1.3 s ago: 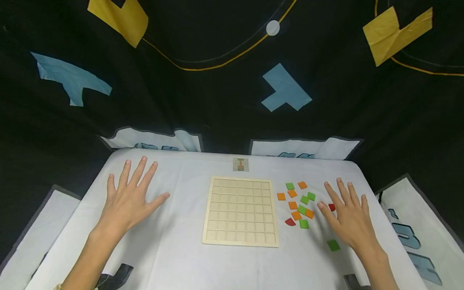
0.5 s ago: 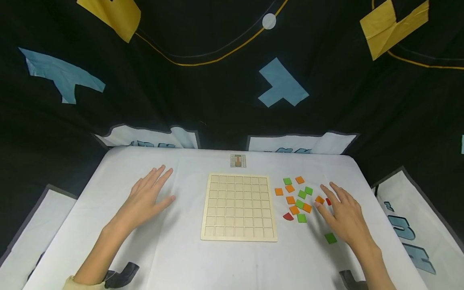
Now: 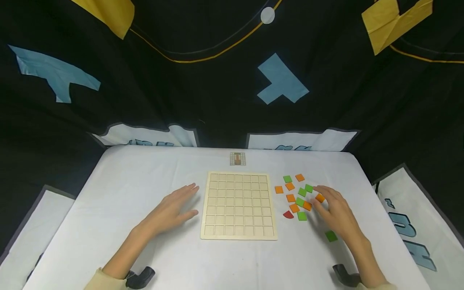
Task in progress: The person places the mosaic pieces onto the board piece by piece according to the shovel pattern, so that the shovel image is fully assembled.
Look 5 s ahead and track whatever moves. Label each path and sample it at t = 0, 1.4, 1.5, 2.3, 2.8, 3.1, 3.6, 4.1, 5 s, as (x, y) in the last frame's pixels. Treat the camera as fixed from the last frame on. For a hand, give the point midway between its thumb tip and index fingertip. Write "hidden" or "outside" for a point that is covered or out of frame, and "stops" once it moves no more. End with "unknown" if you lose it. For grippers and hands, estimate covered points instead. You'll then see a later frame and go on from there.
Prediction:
green square tile: (309, 188) (309, 188) (309, 188) (308, 188) (305, 185) (293, 178) (268, 176) (252, 177) (248, 178)
right hand: (306, 194) (306, 191) (306, 190) (305, 189) (302, 184) (289, 179) (265, 177) (249, 177) (245, 177)

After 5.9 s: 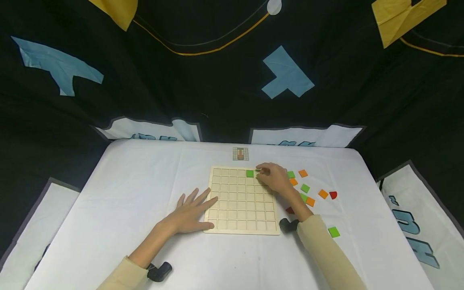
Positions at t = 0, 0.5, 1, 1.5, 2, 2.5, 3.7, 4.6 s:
green square tile: (291, 174) (291, 174) (291, 174) (290, 174) (289, 172) (267, 169) (241, 172) (242, 172)
right hand: (251, 171) (277, 171) (288, 173) (284, 173) (283, 172) (262, 168) (236, 172) (236, 172)

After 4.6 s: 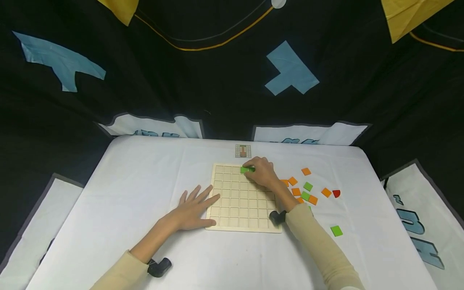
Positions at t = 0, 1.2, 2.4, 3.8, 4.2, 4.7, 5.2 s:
green square tile: (308, 186) (308, 186) (308, 186) (268, 167) (249, 166) (238, 168) (236, 170)
right hand: (238, 170) (266, 171) (302, 185) (262, 167) (244, 166) (232, 167) (230, 169)

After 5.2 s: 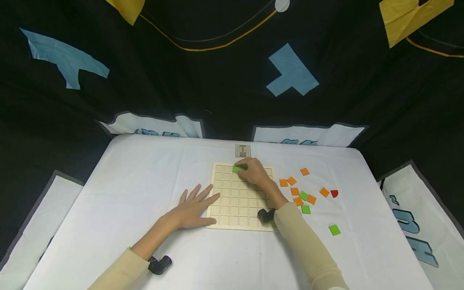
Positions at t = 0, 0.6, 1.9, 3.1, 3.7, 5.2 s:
orange square tile: (304, 172) (304, 172) hidden (295, 167) (265, 171) (244, 176)
right hand: (231, 169) (231, 168) (297, 165) (288, 168) (260, 170) (239, 176)

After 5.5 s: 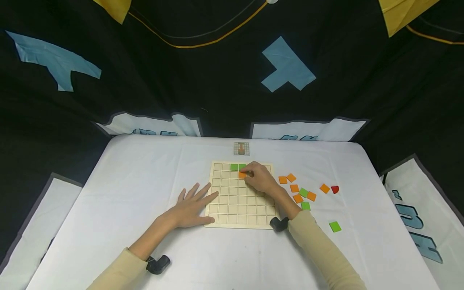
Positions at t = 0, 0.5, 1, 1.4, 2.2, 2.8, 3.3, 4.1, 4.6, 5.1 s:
orange square tile: (291, 177) (291, 177) (291, 177) (291, 177) (291, 177) (290, 178) (289, 178) (274, 173) (256, 175) (246, 182)
right hand: (237, 174) (237, 173) (249, 165) (271, 162) (288, 174) (284, 177) (284, 178) (269, 173) (252, 176) (241, 182)

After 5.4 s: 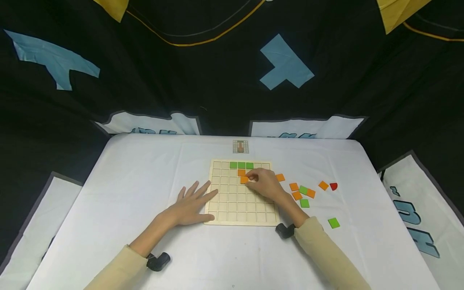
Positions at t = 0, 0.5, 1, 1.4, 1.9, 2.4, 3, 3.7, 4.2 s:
right hand: (240, 179) (238, 180) (238, 179) (238, 179) (242, 178) (262, 175) (276, 176) (274, 175) (272, 174)

